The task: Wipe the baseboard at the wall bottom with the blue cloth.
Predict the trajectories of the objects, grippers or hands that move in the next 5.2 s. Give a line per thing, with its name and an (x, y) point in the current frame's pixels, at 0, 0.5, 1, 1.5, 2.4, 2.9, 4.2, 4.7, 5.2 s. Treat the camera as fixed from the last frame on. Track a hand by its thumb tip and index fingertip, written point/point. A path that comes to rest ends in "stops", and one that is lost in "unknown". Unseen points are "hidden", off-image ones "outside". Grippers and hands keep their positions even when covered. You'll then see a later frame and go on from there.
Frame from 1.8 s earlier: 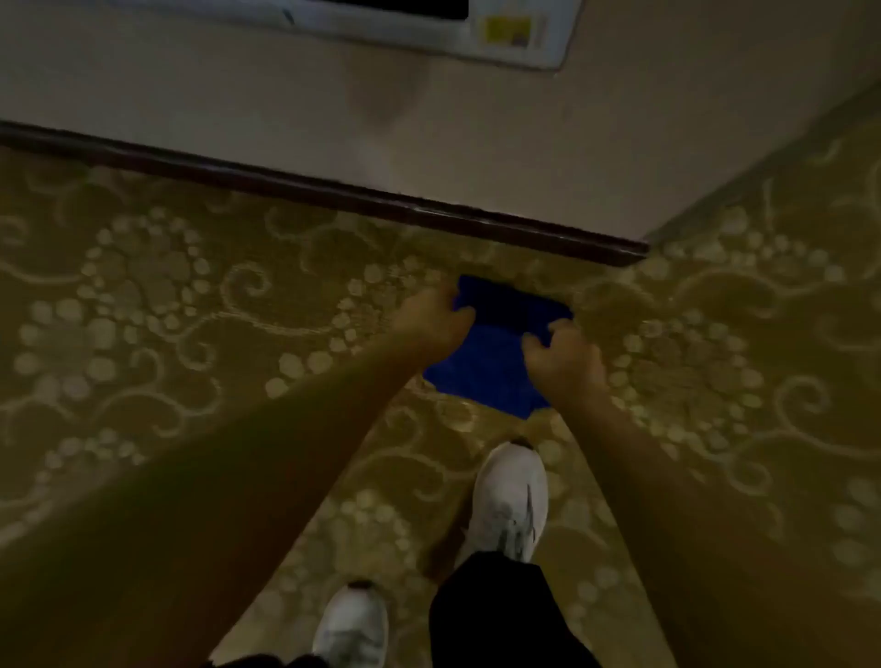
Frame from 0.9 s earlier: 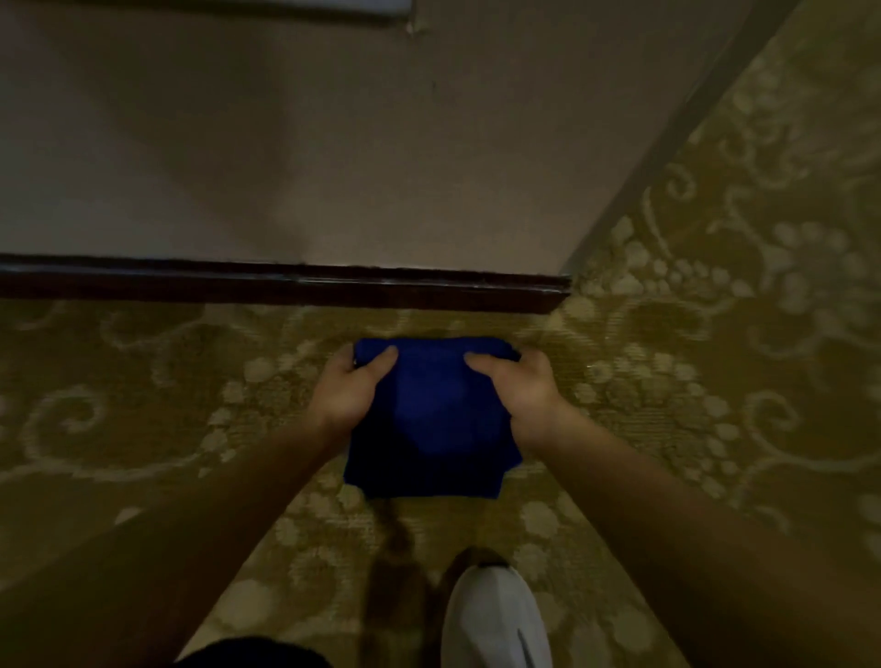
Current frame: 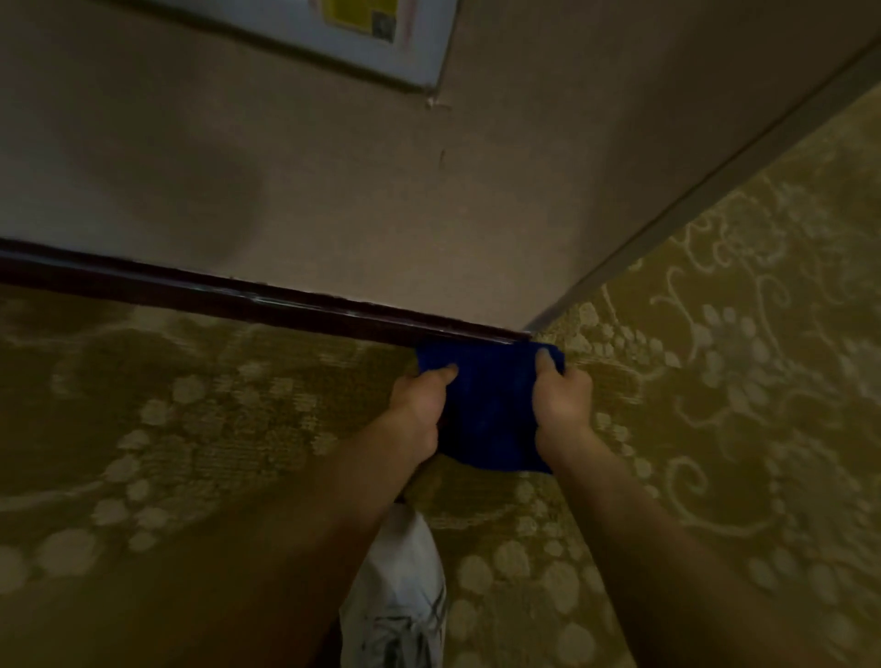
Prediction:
blue cloth: (491, 404) (458, 389) (421, 369) (368, 366) (333, 348) (340, 361) (275, 359) (372, 361) (326, 351)
left hand: (467, 364)/(443, 373) (412, 354)/(390, 365) (364, 329)/(333, 336) (286, 319)/(272, 330) (296, 330)/(290, 328) (305, 331)/(296, 332) (206, 294)/(186, 299) (315, 306)/(299, 314) (267, 307)/(263, 314)
right hand: (539, 352)/(527, 368) (500, 336)/(507, 343) (426, 348)/(424, 344) (394, 333)/(415, 337) (398, 311)/(395, 319) (410, 319)/(410, 325) (307, 328)/(307, 336) (420, 332)/(431, 335) (384, 306)/(383, 312)

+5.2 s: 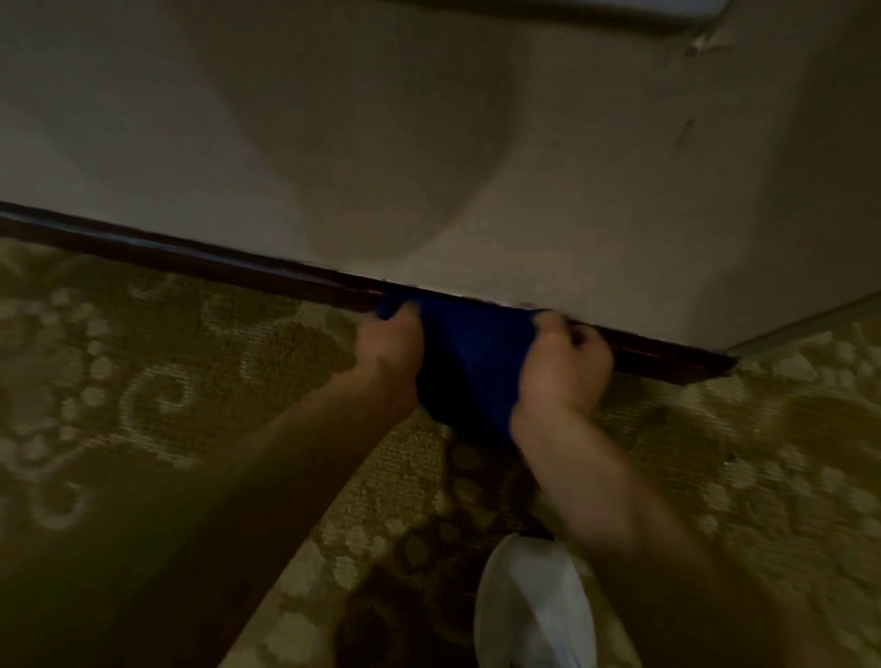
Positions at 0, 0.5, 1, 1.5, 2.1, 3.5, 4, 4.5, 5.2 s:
blue cloth: (472, 359) (392, 377) (331, 410) (244, 327) (295, 332) (153, 295) (143, 295) (135, 291) (186, 303)
left hand: (416, 309)/(410, 315) (314, 337)/(313, 348) (215, 327)/(230, 336) (163, 272)/(177, 281) (246, 285)/(274, 288) (98, 229)/(121, 238) (94, 219)/(112, 237) (78, 246)/(110, 242) (122, 241)/(160, 256)
right hand: (542, 314)/(540, 320) (437, 324)/(454, 323) (376, 390)/(390, 384) (273, 305)/(310, 318) (338, 287)/(367, 293) (190, 271)/(201, 273) (167, 275)/(183, 276) (171, 265)/(187, 261) (225, 286)/(265, 299)

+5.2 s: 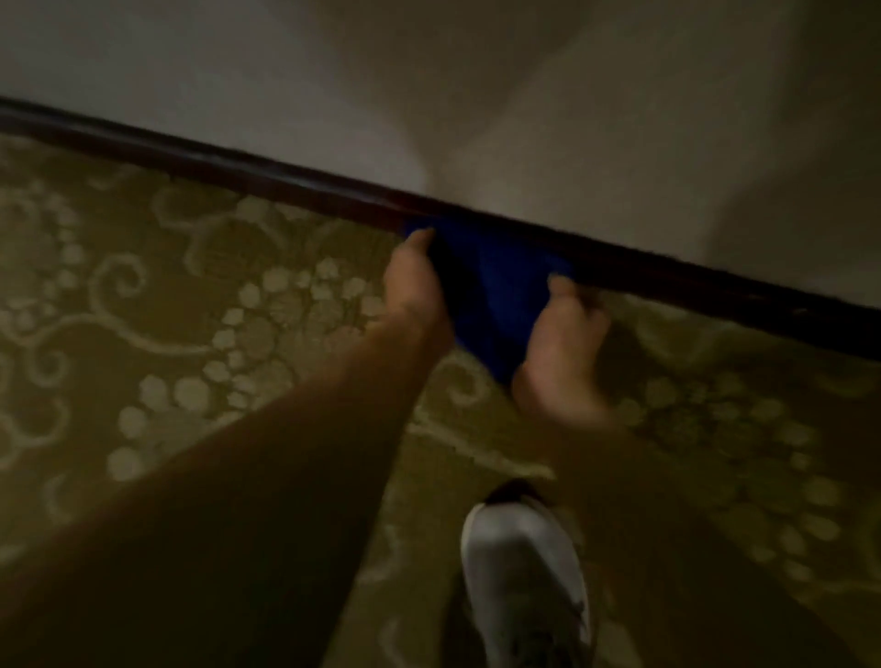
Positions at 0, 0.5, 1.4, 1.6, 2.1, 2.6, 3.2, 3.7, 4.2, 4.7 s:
blue cloth: (493, 292) (493, 293) (306, 248) (378, 273) (310, 255) (301, 246) (256, 233) (326, 261) (388, 279) (238, 209)
left hand: (437, 219)/(461, 233) (418, 223)/(413, 225) (238, 188)/(250, 193) (322, 212)/(334, 220) (287, 221)/(315, 230) (278, 220)/(316, 223) (185, 168)/(227, 179) (263, 173)/(271, 178) (346, 199)/(317, 215) (167, 163)/(191, 172)
right hand: (550, 277)/(568, 287) (536, 270)/(559, 263) (337, 224)/(357, 223) (429, 234)/(438, 238) (323, 202)/(351, 189) (301, 189)/(321, 177) (288, 208)/(325, 211) (355, 243)/(386, 248) (446, 258)/(463, 260) (253, 181)/(280, 187)

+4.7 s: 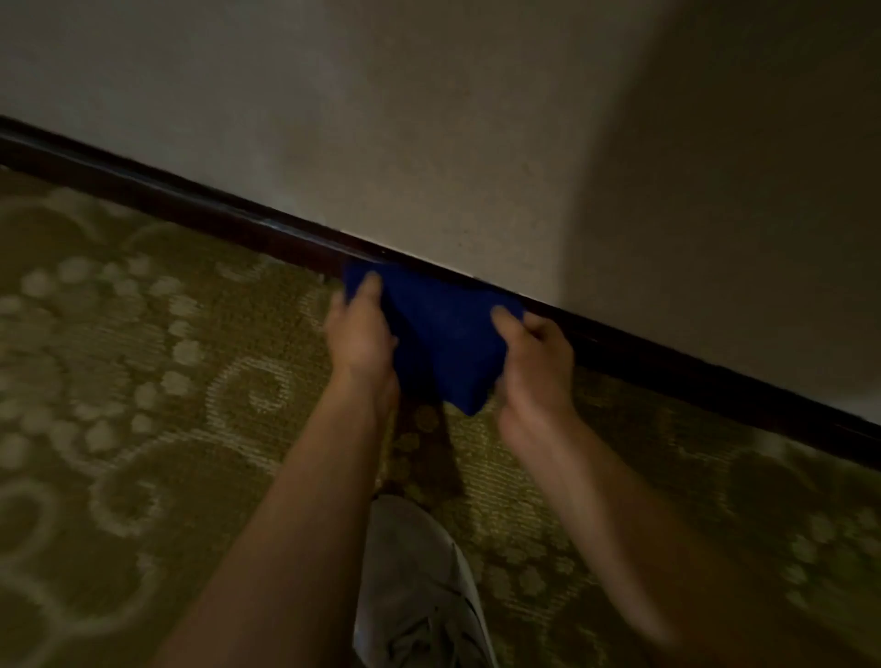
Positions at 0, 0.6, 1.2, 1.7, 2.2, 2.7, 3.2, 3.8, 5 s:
blue cloth: (443, 331) (320, 302) (358, 320) (389, 345) (409, 330) (426, 321) (348, 292) (75, 284) (166, 242)
left hand: (378, 277)/(369, 281) (240, 241)/(227, 252) (262, 249)/(262, 253) (327, 246)/(331, 254) (332, 236)/(332, 246) (340, 231)/(350, 244) (260, 218)/(262, 225) outside (66, 145)/(85, 160)
right hand: (489, 311)/(497, 316) (358, 300)/(377, 295) (389, 320)/(399, 318) (411, 329)/(417, 326) (457, 310)/(453, 310) (464, 298)/(468, 290) (397, 285)/(411, 279) (108, 228)/(139, 253) (192, 216)/(218, 219)

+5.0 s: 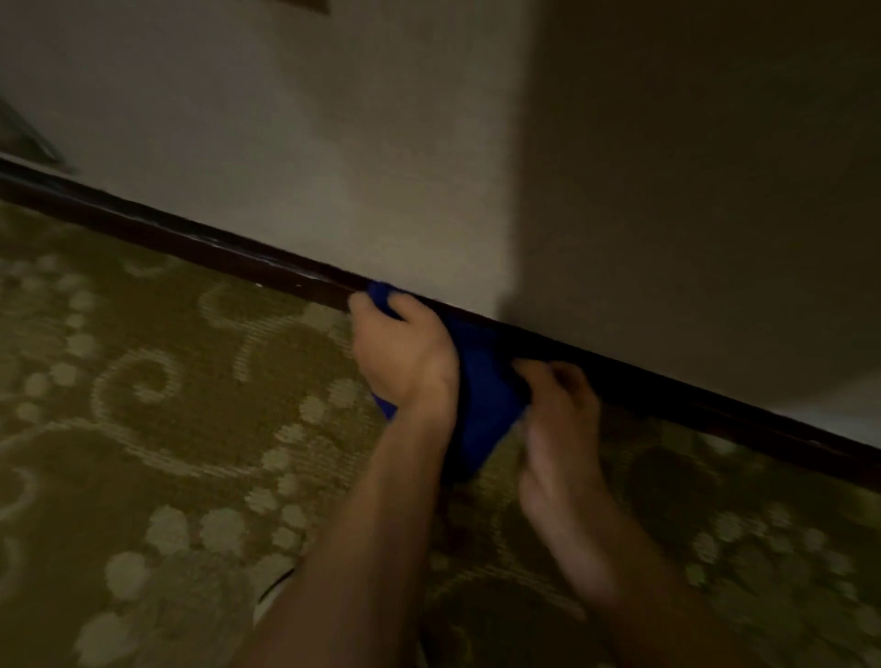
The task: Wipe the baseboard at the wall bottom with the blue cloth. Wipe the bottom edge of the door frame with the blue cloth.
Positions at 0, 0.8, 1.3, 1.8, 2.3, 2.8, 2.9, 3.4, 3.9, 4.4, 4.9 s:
blue cloth: (479, 386) (568, 401) (329, 348) (255, 316) (297, 317) (374, 334) (349, 333) (298, 320) outside (65, 259) (116, 259)
left hand: (381, 291)/(390, 302) (486, 325)/(489, 338) (247, 307)/(247, 304) (165, 241)/(177, 243) (206, 236)/(221, 248) (314, 279)/(304, 297) (266, 256)/(270, 272) (226, 273)/(233, 276) outside outside (17, 177)/(21, 181)
right hand: (513, 363)/(519, 357) (602, 388)/(604, 376) (377, 315)/(387, 319) (295, 300)/(315, 299) (318, 296)/(332, 307) (401, 339)/(414, 336) (382, 331)/(395, 325) (331, 305)/(338, 305) (26, 285)/(58, 285) (120, 284)/(160, 285) (127, 233)/(185, 245)

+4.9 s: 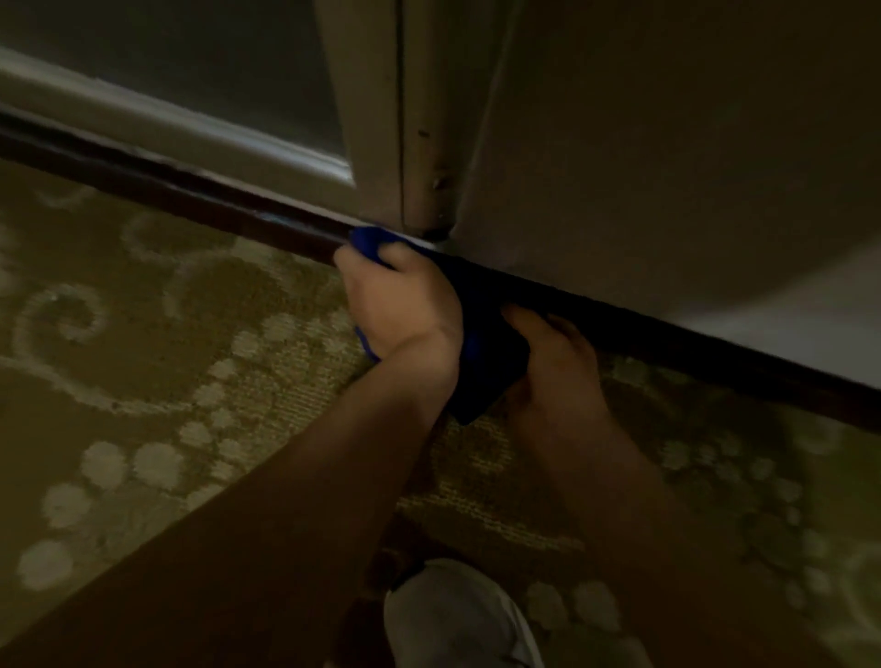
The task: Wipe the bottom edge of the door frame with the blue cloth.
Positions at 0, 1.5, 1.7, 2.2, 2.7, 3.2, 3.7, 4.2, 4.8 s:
blue cloth: (476, 335) (597, 394) (539, 361) (464, 333) (285, 343) (173, 261) (296, 273) (323, 277) (364, 292)
left hand: (375, 248)/(377, 252) (555, 298)/(542, 297) (471, 269)/(482, 283) (399, 269)/(410, 278) (172, 252)/(179, 260) outside/(23, 189) (217, 222)/(208, 214) (237, 239)/(257, 232) (281, 211)/(283, 204)
right hand: (498, 309)/(514, 306) (658, 367)/(652, 368) (613, 329)/(618, 325) (548, 290)/(558, 291) (353, 327)/(352, 322) (288, 273)/(282, 252) (366, 271)/(385, 267) (393, 272)/(397, 272) (403, 299)/(402, 297)

